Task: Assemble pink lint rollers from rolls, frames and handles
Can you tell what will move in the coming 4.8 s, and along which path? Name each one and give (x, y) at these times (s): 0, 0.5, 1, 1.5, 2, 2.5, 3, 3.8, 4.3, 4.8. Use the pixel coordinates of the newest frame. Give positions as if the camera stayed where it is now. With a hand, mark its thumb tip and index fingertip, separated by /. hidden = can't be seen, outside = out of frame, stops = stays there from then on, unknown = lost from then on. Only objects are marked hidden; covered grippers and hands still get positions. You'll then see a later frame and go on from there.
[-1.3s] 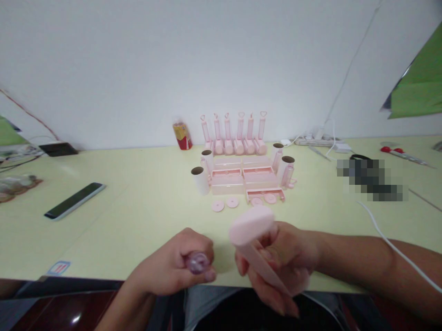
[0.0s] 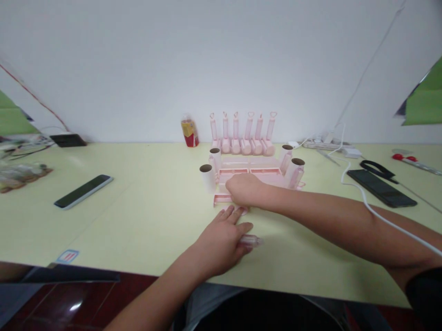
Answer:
pink plastic roller frame: (227, 200) (230, 200) (237, 196) stops
translucent pink handle: (247, 241) (247, 235) (244, 241) (236, 232) (251, 232) (270, 222) (288, 236) (210, 183) stops
left hand: (248, 247)/(251, 233) (247, 242)/(252, 228) (242, 245)/(253, 225) (229, 235)/(242, 216) (242, 238)/(241, 228) (262, 241)/(260, 238) (239, 254)/(242, 260) (202, 202)/(198, 197) (206, 199)/(203, 196) (211, 200)/(202, 188)
right hand: (235, 194)/(233, 191) (241, 199)/(240, 195) (250, 220)/(245, 217) (256, 216)/(251, 214) (247, 242)/(246, 233) (261, 222)/(258, 225) (283, 234)/(268, 231) (207, 191)/(216, 190) (205, 193)/(218, 190) (203, 191)/(217, 190)

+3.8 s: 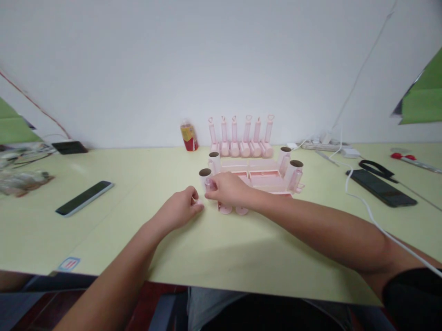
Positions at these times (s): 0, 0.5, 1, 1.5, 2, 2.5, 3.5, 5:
left hand: (202, 206)/(198, 201) (206, 203)/(204, 200) (211, 204)/(202, 192) (211, 204)/(202, 191) (231, 216)/(223, 220) (273, 221)/(267, 224) stops
right hand: (208, 195)/(216, 193) (206, 197)/(219, 194) (204, 195)/(218, 193) (204, 196)/(219, 194) (259, 238)/(260, 239) (270, 231)/(266, 235) (274, 236)/(270, 239) (275, 238)/(274, 241)

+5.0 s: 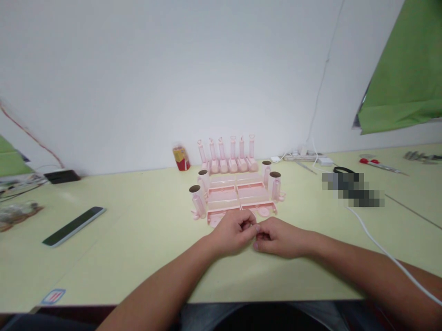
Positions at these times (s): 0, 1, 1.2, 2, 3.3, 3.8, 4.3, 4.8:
white lint roll: (274, 184) (274, 184) (274, 184) (275, 184) (289, 165) (249, 194) (229, 192) (235, 197)
left hand: (258, 229)/(252, 233) (257, 226)/(251, 231) (258, 227)/(250, 232) (270, 238)/(269, 240) (267, 234)/(266, 237) (245, 197)/(247, 197) (225, 190)/(230, 190) (233, 194)/(233, 195)
right hand: (261, 246)/(260, 249) (270, 203)/(270, 208) (283, 181)/(286, 179) (275, 189)/(279, 190) (299, 169)/(301, 169) (264, 210)/(268, 212) (267, 217)/(265, 221) (270, 220)/(265, 222)

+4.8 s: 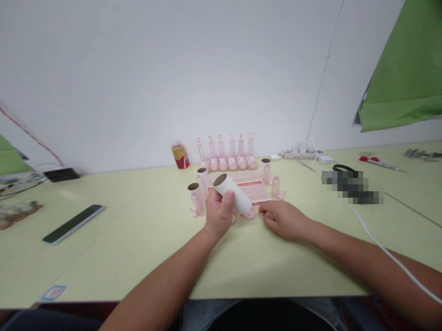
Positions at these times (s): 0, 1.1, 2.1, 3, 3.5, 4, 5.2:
white lint roll: (233, 194) (244, 202) (248, 207) (248, 207) (248, 208) (256, 215) (255, 216)
round pink end cap: hidden (266, 222) (267, 227) (267, 229) (268, 226) (270, 196) (262, 201)
left hand: (230, 191)/(231, 193) (250, 202)/(245, 202) (255, 208)/(249, 206) (255, 209)/(249, 208) (256, 210)/(252, 206) (267, 220)/(260, 215) (268, 223)/(260, 217)
right hand: (268, 217)/(264, 219) (265, 226)/(264, 224) (268, 231)/(262, 228) (268, 233)/(265, 230) (269, 230)/(269, 229) (272, 201)/(276, 202) (267, 210)/(265, 203)

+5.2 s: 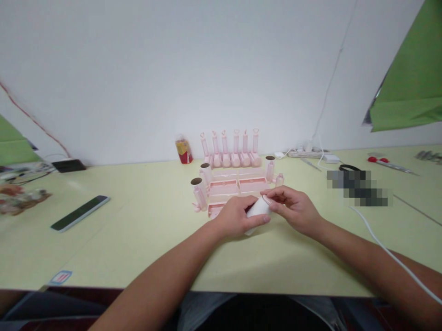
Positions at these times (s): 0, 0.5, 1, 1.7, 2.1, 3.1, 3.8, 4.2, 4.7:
white lint roll: (258, 212) (258, 211) (255, 208) (235, 190) (239, 192) (237, 189) (242, 188) (248, 191) (248, 191)
round pink end cap: (265, 199) (267, 198) (262, 196) (230, 172) (230, 175) (226, 174) (227, 179) (231, 184) (231, 184)
round pink end cap: hidden hidden hidden hidden (257, 220) (265, 207) (267, 197) stops
left hand: (271, 220)/(263, 214) (269, 215)/(262, 210) (268, 213)/(262, 205) (236, 180)/(228, 171) (238, 180)/(229, 177) (235, 178)/(229, 174) (238, 180)/(235, 177) (244, 183)/(241, 183) (244, 183)/(240, 183)
right hand: (270, 207)/(268, 200) (270, 209)/(270, 197) (270, 214)/(267, 194) (260, 233)/(251, 224) (257, 233)/(249, 215) (262, 210)/(273, 211) (266, 205)/(271, 201) stops

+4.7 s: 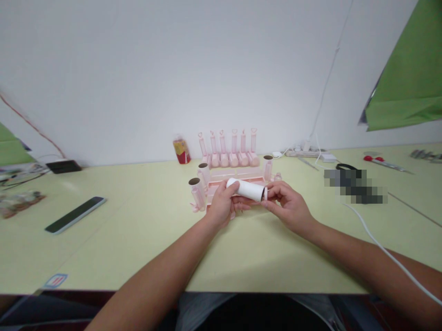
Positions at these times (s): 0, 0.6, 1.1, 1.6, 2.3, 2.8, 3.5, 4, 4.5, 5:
white lint roll: (246, 190) (247, 190) (262, 198) (261, 203) (261, 204) (261, 208) (233, 181) (243, 189) (255, 203) (256, 205)
round pink end cap: (266, 194) (266, 193) (273, 183) (268, 186) (266, 190) (265, 194) (229, 161) (243, 170) (260, 183) (263, 187)
pink plastic roller frame: (256, 204) (256, 204) hidden hidden hidden hidden (260, 204) (260, 217) (266, 226) (266, 223)
left hand: (242, 183)/(238, 183) (243, 184)/(240, 184) (263, 210)/(259, 205) (268, 218)/(263, 206) (267, 224)/(262, 208) (268, 229)/(263, 211) (234, 179)/(235, 187) (246, 188)/(241, 175) (260, 204)/(255, 182) (263, 207)/(258, 185)
right hand: (265, 203)/(269, 202) (265, 202)/(271, 202) (277, 193)/(281, 190) (275, 196)/(277, 183) (272, 203)/(268, 190) (273, 200)/(269, 188) (279, 214)/(278, 212) (276, 203)/(271, 201) (270, 200)/(268, 203) (268, 198)/(268, 201)

